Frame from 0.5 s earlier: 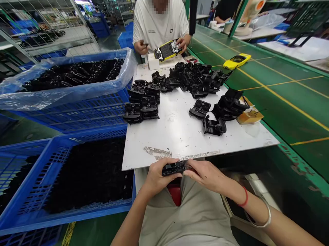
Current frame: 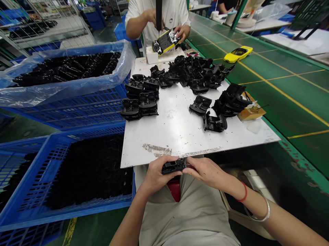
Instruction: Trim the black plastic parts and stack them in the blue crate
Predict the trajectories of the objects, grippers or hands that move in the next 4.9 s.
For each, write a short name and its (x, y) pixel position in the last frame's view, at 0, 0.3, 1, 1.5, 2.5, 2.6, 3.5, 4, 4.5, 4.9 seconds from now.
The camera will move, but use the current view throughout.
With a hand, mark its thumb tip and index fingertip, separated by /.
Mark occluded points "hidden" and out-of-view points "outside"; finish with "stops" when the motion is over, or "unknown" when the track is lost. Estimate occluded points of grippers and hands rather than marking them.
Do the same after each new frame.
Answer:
right hand: (182, 169)/(190, 171) (182, 168)/(190, 171) (182, 169)/(190, 171) (182, 169)/(189, 171) (183, 171)/(191, 170) (183, 171)/(191, 170) (182, 170)/(190, 171) (185, 170)/(192, 174) (189, 169)/(195, 174) (189, 172)/(194, 175)

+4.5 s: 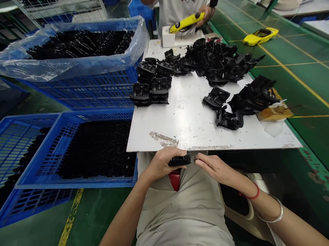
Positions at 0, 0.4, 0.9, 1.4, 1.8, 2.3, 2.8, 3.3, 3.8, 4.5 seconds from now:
right hand: (195, 162)/(200, 168) (195, 165)/(199, 169) (194, 164)/(198, 168) (193, 165)/(197, 169) (194, 165)/(203, 170) (190, 164)/(198, 169) (191, 166)/(200, 170) (190, 166)/(198, 170) (192, 164)/(196, 168) (196, 164)/(198, 170)

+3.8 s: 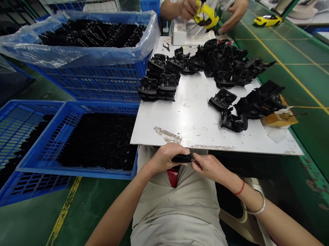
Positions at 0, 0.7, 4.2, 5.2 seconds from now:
black plastic part: (182, 158) (183, 157) (182, 149) (183, 151)
red-handled cutters: (195, 161) (197, 160) (207, 156) (197, 152)
left hand: (189, 163)/(189, 156) (190, 164)/(189, 154) (191, 158)/(189, 144) (190, 158)/(188, 147)
right hand: (193, 161)/(197, 165) (197, 161)/(199, 168) (203, 160)/(196, 155) (201, 155)/(197, 153)

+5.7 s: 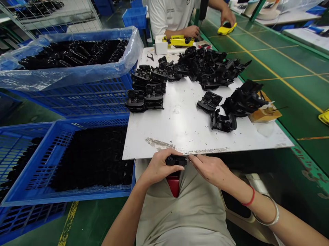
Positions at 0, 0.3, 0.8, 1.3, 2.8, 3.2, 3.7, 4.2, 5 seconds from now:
right hand: (196, 161)/(190, 158) (199, 161)/(190, 158) (200, 162)/(190, 161) (200, 163)/(192, 165) (197, 163)/(190, 165) (197, 163)/(191, 165) (195, 162)/(189, 164) (196, 163)/(190, 165) (192, 165)/(193, 169)

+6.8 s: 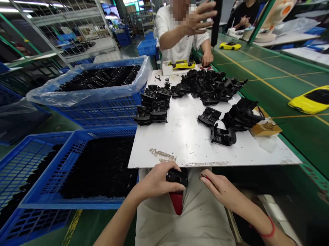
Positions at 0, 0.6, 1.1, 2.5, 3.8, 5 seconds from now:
black plastic part: (177, 178) (140, 111) stops
black plastic part: (224, 136) (224, 136) (224, 136) (196, 152) (181, 188) (172, 173)
red-handled cutters: (205, 177) (210, 183) (206, 181) (232, 178) (193, 173) (188, 173)
left hand: (184, 187)/(180, 175) (139, 115)/(138, 110) (144, 116)/(144, 112) (191, 156)/(193, 152) (188, 185)/(181, 165) (179, 179)/(175, 166)
right hand: (202, 178)/(203, 182) (203, 182)/(204, 187) (201, 179)/(201, 185) (224, 173)/(216, 172) (187, 174)/(183, 171) (182, 175)/(191, 180)

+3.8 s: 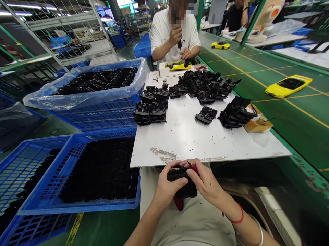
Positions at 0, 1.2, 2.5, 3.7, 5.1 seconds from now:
black plastic part: (182, 182) (173, 169) stops
red-handled cutters: (193, 167) (189, 168) (187, 169) stops
left hand: (189, 178)/(181, 162) (180, 174)/(176, 162) (181, 175)/(177, 162) stops
right hand: (188, 168)/(183, 166) (183, 171)/(191, 175) (181, 171)/(188, 173) (181, 172)/(188, 174) (182, 172)/(191, 175)

